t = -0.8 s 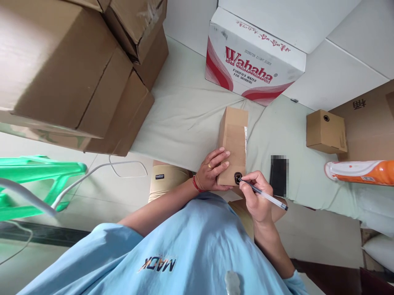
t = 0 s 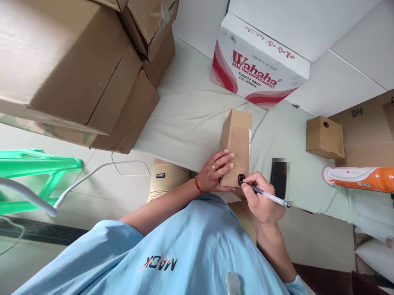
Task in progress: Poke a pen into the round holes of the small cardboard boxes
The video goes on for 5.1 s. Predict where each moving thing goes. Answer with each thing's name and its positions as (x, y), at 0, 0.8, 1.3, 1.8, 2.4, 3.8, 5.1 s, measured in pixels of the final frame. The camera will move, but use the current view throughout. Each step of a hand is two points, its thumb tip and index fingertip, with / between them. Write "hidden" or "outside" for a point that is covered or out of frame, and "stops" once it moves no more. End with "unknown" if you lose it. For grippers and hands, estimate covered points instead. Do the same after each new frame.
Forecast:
clear pen with black grip: (267, 194) (266, 194) (267, 197) (268, 197) (271, 199) (270, 196) (274, 188)
right hand: (244, 183)/(244, 187) (244, 183)/(245, 187) (245, 186)/(245, 190) (245, 186)/(245, 191) (247, 187)/(247, 192) (247, 182)/(246, 184) (266, 174)/(266, 170)

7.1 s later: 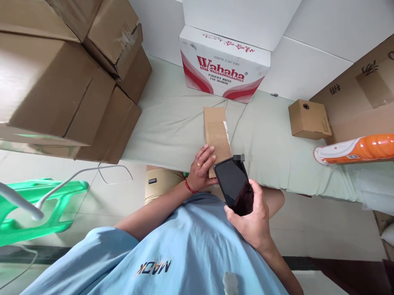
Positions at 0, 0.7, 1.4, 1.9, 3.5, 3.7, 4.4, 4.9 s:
taped flat cardboard box: (217, 138) (216, 137) (190, 130) (187, 125) (144, 120) stops
small cardboard box with round black mark: (309, 120) (309, 120) (309, 120) (309, 120) (303, 118) (294, 113) (213, 138) (218, 140)
black smartphone: (235, 186) (234, 190) (273, 168) stops
left hand: (222, 184)/(216, 158) (222, 179)/(216, 157) (181, 170)/(181, 165) (206, 144)/(199, 123) (200, 154)/(201, 144) (200, 153)/(201, 144) (192, 150)/(188, 138) (195, 150)/(192, 140)
right hand: (229, 203)/(248, 179) (228, 204)/(248, 181) (262, 175)/(281, 170) (272, 178)/(290, 175) (291, 112)/(298, 114) (283, 117)/(289, 114) (208, 164)/(200, 160) (237, 160)/(242, 163)

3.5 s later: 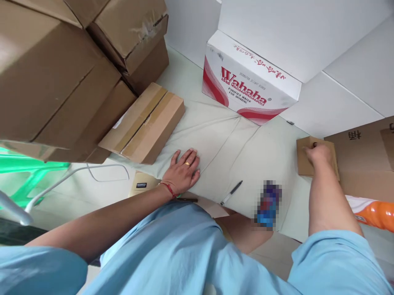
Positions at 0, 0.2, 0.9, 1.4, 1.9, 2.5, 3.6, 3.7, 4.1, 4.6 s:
small cardboard box with round black mark: (314, 157) (306, 151) (214, 164) (219, 165) (218, 165) (203, 186) (229, 213) (214, 222) (204, 235) (224, 228)
clear pen with black grip: (231, 193) (231, 193) (231, 193) (236, 190) (267, 191) (242, 216) (262, 265) (266, 273) (258, 275) (265, 240)
left hand: (198, 170)/(202, 159) (198, 170)/(202, 159) (190, 168)/(189, 152) (193, 169)/(193, 153) (192, 166)/(195, 153) (177, 164)/(191, 158) (188, 210)/(188, 178) (184, 200)/(182, 172) (180, 188)/(183, 183) (188, 240)/(204, 180)
right hand: (304, 147)/(310, 151) (294, 152)/(301, 149) (204, 192)/(196, 183) (236, 186)/(240, 189) (258, 182)/(257, 185) (235, 210)/(235, 197) unknown

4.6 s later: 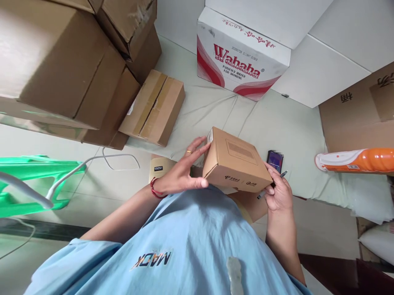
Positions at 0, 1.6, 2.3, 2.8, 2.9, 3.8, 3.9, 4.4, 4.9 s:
small cardboard box with round black mark: (237, 161) (233, 154) (233, 150) stops
clear pen with black grip: (272, 185) (259, 175) (241, 158) (243, 158) (239, 159) (235, 162) (236, 162) stops
left hand: (209, 185)/(214, 144) (221, 178)/(217, 143) (224, 172)/(218, 135) (217, 174)/(221, 144) (217, 174)/(220, 144) (218, 174)/(219, 146) (218, 174)/(219, 146) (218, 174)/(217, 143) (218, 174)/(217, 143)
right hand: (269, 168)/(263, 163) (253, 168)/(273, 150) (242, 164)/(236, 153) (235, 146)/(231, 150) (225, 152)/(227, 151) (223, 158)/(221, 159) (223, 158)/(221, 159) (223, 159)/(220, 160) (225, 161)/(222, 165)

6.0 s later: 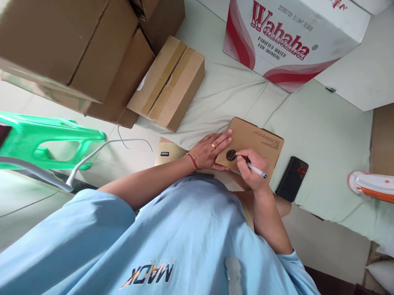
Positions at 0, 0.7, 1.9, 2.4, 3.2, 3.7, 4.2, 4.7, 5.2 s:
small cardboard box with round black mark: (251, 150) (251, 149) (251, 149) (249, 149) (256, 145) (256, 143) (257, 144) (254, 146) (254, 145)
clear pen with black grip: (251, 166) (257, 166) (311, 181) (262, 175) stops
black smartphone: (292, 179) (292, 179) (292, 179) (296, 173) (291, 183) (241, 178) (221, 179) (260, 194) (293, 183)
left hand: (226, 173)/(232, 139) (227, 173)/(232, 138) (227, 172)/(231, 138) (227, 169)/(231, 139) (233, 168)/(242, 139) (229, 164)/(239, 132) (229, 160)/(239, 131) (231, 163)/(239, 132) (231, 161)/(235, 130)
right hand: (239, 156)/(234, 158) (246, 157)/(241, 159) (310, 169)/(305, 161) (283, 172)/(297, 163) (280, 182)/(297, 189) (234, 178)/(257, 177) (220, 172)/(242, 175) (255, 183)/(274, 192) (287, 176)/(306, 187)

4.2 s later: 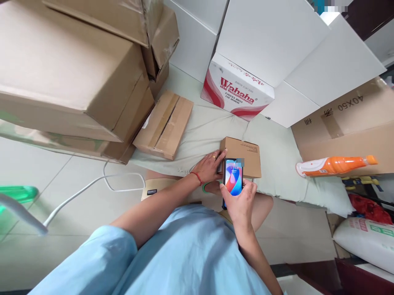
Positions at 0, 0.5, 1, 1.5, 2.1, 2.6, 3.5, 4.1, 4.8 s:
taped flat cardboard box: (164, 125) (164, 125) (164, 125) (164, 125) (164, 125) (164, 125) (171, 125) (235, 169) (233, 170)
small cardboard box with round black mark: (241, 156) (240, 158) (240, 158) (239, 154) (267, 146) (293, 143) stops
black smartphone: (233, 182) (258, 187) (271, 179) (273, 174) stops
left hand: (222, 175)/(226, 150) (224, 176)/(227, 150) (224, 175)/(224, 149) (215, 165)/(221, 153) (218, 166)/(219, 157) (218, 166)/(218, 162) (181, 147)/(167, 123) (207, 174)/(205, 147) (207, 180)/(203, 143)
right hand: (223, 183)/(239, 180) (249, 186)/(263, 188) (265, 176)/(278, 181) (254, 153)/(251, 154) (282, 150)/(279, 154) (300, 144)/(300, 150) (279, 181)/(280, 183) (268, 186)/(267, 187) (265, 173)/(262, 175)

